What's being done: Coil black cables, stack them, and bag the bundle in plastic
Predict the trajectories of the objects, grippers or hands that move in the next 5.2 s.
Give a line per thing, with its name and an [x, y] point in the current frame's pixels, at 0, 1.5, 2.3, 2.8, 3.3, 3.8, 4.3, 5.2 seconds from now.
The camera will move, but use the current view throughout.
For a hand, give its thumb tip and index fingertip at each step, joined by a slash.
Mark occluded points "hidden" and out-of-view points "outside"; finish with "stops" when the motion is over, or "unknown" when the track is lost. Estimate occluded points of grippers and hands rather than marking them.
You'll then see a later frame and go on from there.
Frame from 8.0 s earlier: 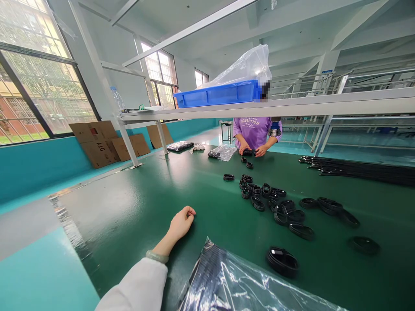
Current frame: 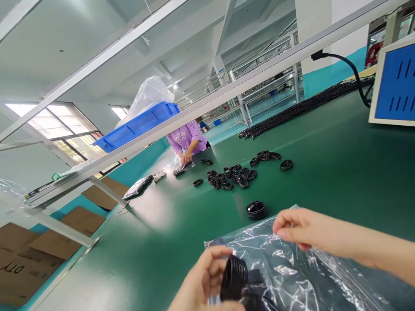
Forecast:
clear plastic bag: [285, 272] [262, 191] stops
coiled black cable: hidden [236, 175] [236, 172] [248, 183] stops
coiled black cable: [243, 182] [243, 182] [243, 182] [243, 182] [243, 180] [231, 191] [235, 194] [229, 195]
right hand: [276, 236]/[277, 237] [243, 190]/[244, 193] [243, 181]/[248, 185] [253, 181]/[247, 180] [248, 177]/[249, 180] [239, 186]/[239, 186] [238, 182]/[239, 187] [239, 182]/[243, 188]

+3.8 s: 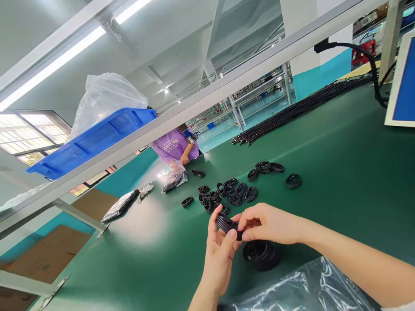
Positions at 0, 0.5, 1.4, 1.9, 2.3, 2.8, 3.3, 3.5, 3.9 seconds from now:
coiled black cable: [229, 226] [235, 234] [227, 234] [225, 238] [229, 233] [240, 233] [233, 238] [229, 236] [228, 238]
left hand: [233, 226]/[220, 206] [244, 239]/[232, 214] [228, 238]/[220, 213] [224, 247]/[217, 216] [243, 238]/[224, 209] [239, 241]/[236, 215] [237, 242]/[229, 218] [230, 239]/[224, 217] [228, 245]/[222, 218]
right hand: [241, 237]/[240, 234] [238, 234]/[241, 240] [240, 226]/[246, 236] [243, 230]/[250, 242] [238, 213]/[238, 217] [236, 219]/[235, 218] [242, 233]/[239, 238] [239, 222]/[246, 231] [243, 223]/[250, 231]

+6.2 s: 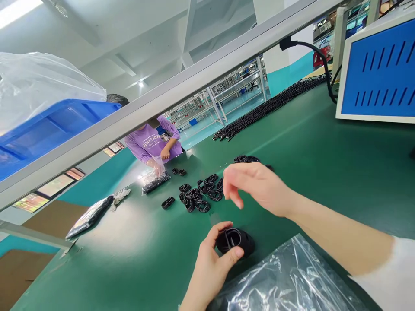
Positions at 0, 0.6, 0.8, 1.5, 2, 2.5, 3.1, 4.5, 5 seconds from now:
coiled black cable: [228, 190] [228, 190] [233, 190] [205, 225] [202, 230] [198, 235] [201, 242] [199, 243] [201, 248]
left hand: [241, 246]/[231, 225] [203, 221]/[215, 221] [201, 222]/[210, 221] [210, 228]/[203, 211] [209, 230]/[198, 213] [204, 233]/[196, 212] [201, 249]/[197, 218] [195, 250]/[195, 218] [195, 251]/[200, 219]
right hand: [231, 169]/[231, 198] [239, 191]/[233, 186] [239, 191]/[239, 194] [217, 216]/[211, 222] [211, 226]/[209, 230] [207, 237]/[214, 235] [212, 231]/[216, 231] [213, 234]/[215, 229] [210, 227]/[224, 234]

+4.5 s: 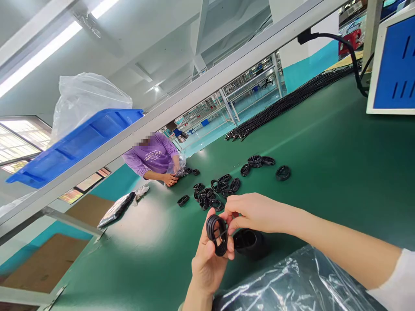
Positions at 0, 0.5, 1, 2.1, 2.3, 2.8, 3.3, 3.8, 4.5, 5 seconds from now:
stack of black cable coils: [251, 244] [251, 244] [251, 244] [251, 244] [251, 244] [251, 244] [251, 244] [251, 244] [253, 253] [291, 259]
coiled black cable: [217, 235] [221, 239] [227, 245] [220, 239] [222, 238] [213, 233] [213, 236] [239, 236] [246, 243] [284, 229]
left hand: [213, 242]/[211, 213] [213, 243]/[217, 214] [221, 254]/[226, 219] [208, 242]/[213, 213] [211, 240]/[214, 212] [202, 234]/[206, 211] [201, 241]/[204, 209] [247, 249]/[242, 222] [233, 305]/[222, 254] outside/[259, 305]
right hand: [228, 229]/[231, 225] [226, 222]/[239, 230] [228, 234]/[233, 238] [237, 224]/[245, 230] [233, 215]/[242, 224] [227, 227]/[234, 237] [227, 227]/[230, 229] [232, 200]/[226, 196] [267, 269]/[241, 237] [306, 307]/[278, 217]

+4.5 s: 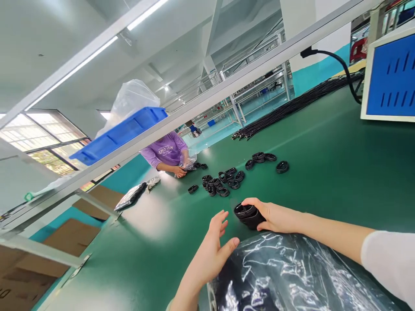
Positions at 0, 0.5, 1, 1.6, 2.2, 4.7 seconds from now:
clear plastic bag: [285, 275] [285, 275] [285, 275] [285, 275] [285, 275] [273, 261]
stack of black cable coils: [251, 216] [276, 208] [276, 251] [276, 258] [278, 255] [362, 253]
coiled black cable: [246, 210] [272, 189] [271, 220] [271, 226] [272, 225] hidden
left hand: [235, 238]/[228, 212] [275, 278]/[252, 232] [268, 228]/[269, 228] [281, 266]/[276, 241] [286, 267]/[282, 243] [340, 255]/[352, 263]
right hand: [261, 227]/[243, 205] [281, 229]/[270, 185] [280, 234]/[268, 216] [279, 235]/[268, 218] [299, 300]/[269, 216] [351, 279]/[352, 221]

